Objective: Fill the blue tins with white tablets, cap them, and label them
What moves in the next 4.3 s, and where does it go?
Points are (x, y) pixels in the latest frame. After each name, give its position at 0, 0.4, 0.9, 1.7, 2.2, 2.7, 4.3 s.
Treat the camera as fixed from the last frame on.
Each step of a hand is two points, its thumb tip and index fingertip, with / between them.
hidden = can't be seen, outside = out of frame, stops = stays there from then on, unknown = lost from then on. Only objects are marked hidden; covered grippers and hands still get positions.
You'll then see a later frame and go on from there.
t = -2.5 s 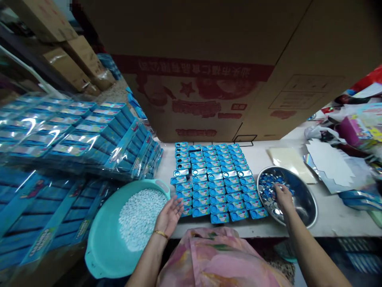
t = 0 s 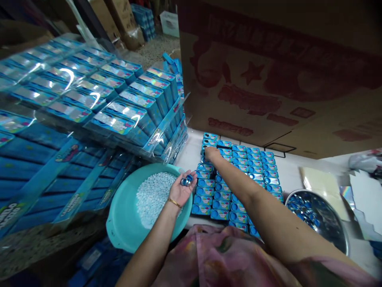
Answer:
handful of blue caps: (186, 181) (183, 183) (183, 185) (195, 181) (189, 181) (185, 179) (185, 173)
left hand: (183, 173)/(189, 172) (180, 175)/(186, 174) (180, 178)/(187, 176) (197, 179)/(195, 168) (190, 177)/(190, 170) (182, 173)/(186, 170) (176, 163)/(185, 162)
right hand: (203, 159)/(203, 153) (207, 160)/(205, 155) (206, 161)/(204, 153) (197, 179)/(194, 177) unknown

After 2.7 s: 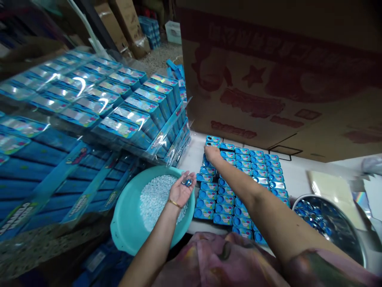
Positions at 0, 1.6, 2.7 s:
left hand: (185, 176)/(188, 173) (179, 166)/(187, 165) (181, 164)/(190, 163)

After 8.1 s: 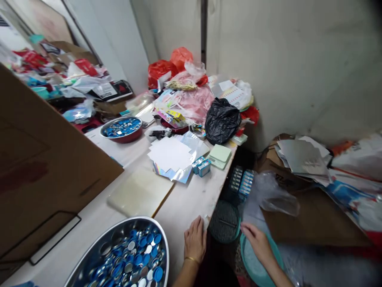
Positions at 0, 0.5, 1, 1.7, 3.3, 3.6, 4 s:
white die-cut cardboard blank: (171, 154) (171, 154) (169, 155) (185, 199) (158, 185) (170, 195) hidden
holographic label sheet: (192, 149) (192, 149) (192, 149) (192, 149) (191, 104) (184, 122) (137, 139)
left hand: (202, 231)/(203, 219) (205, 231)/(204, 218) (203, 232)/(203, 218) (178, 221)/(175, 221) (163, 198)/(158, 198) (177, 209)/(172, 211) unknown
right hand: (242, 227)/(240, 224) (184, 155)/(187, 147) (184, 151)/(185, 146) (208, 176)/(206, 174) (203, 95)/(206, 88) (191, 82)/(194, 71) (159, 101)/(156, 92)

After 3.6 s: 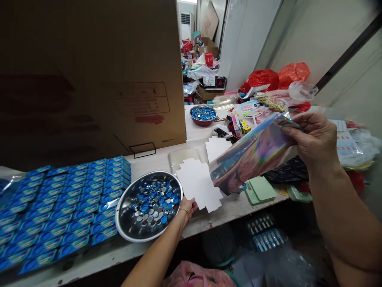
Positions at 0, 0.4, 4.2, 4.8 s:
white die-cut cardboard blank: (199, 183) hidden (202, 199) (202, 199)
holographic label sheet: (251, 155) (218, 150) (184, 247) outside
right hand: (282, 128)/(293, 121) (245, 136)/(247, 128) unknown

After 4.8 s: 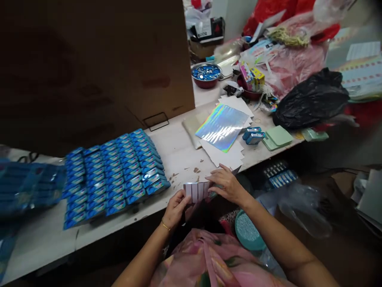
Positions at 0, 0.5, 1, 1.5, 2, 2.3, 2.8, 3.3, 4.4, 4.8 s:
holographic label sheet: (200, 201) (133, 231) (94, 247) (83, 208) (110, 199) (113, 195) (100, 196) (94, 191) stops
small holographic label: hidden hidden hidden hidden hidden hidden (47, 189) (43, 171) (53, 161) (65, 157)
left hand: (189, 197)/(188, 198) (78, 242)/(70, 227) (7, 276)/(25, 273) outside (49, 206)/(59, 208) (48, 206)/(63, 207) (52, 199)/(55, 196) (28, 174)/(40, 172) (43, 163)/(42, 163) (57, 159)/(54, 160)
right hand: (209, 191)/(205, 178) (97, 228)/(104, 223) (44, 262)/(67, 242) (28, 201)/(49, 190) (54, 206)/(50, 206) (67, 203)/(59, 204) (27, 183)/(29, 187) (34, 165)/(43, 166) (52, 154)/(56, 155) (65, 152)/(67, 154)

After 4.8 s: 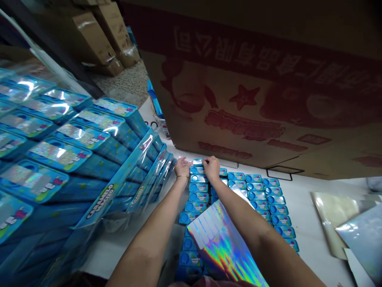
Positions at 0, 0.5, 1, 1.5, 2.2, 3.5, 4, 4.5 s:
holographic label sheet: (223, 246) (223, 246) (241, 246) (242, 249) (248, 255) (238, 256) stops
small holographic label: hidden hidden hidden (215, 212) (220, 213) (206, 191) (205, 183) (196, 173)
left hand: (193, 162)/(187, 158) (200, 194)/(199, 190) (209, 211)/(208, 212) (211, 211)/(211, 214) (220, 211)/(221, 214) (196, 189)/(198, 189) (200, 184)/(197, 179) (189, 173)/(183, 169)
right hand: (204, 160)/(203, 161) (217, 184)/(213, 182) (218, 213)/(213, 204) (224, 217)/(217, 210) (226, 217)/(220, 211) (219, 187)/(218, 189) (215, 182)/(215, 183) (204, 171)/(204, 173)

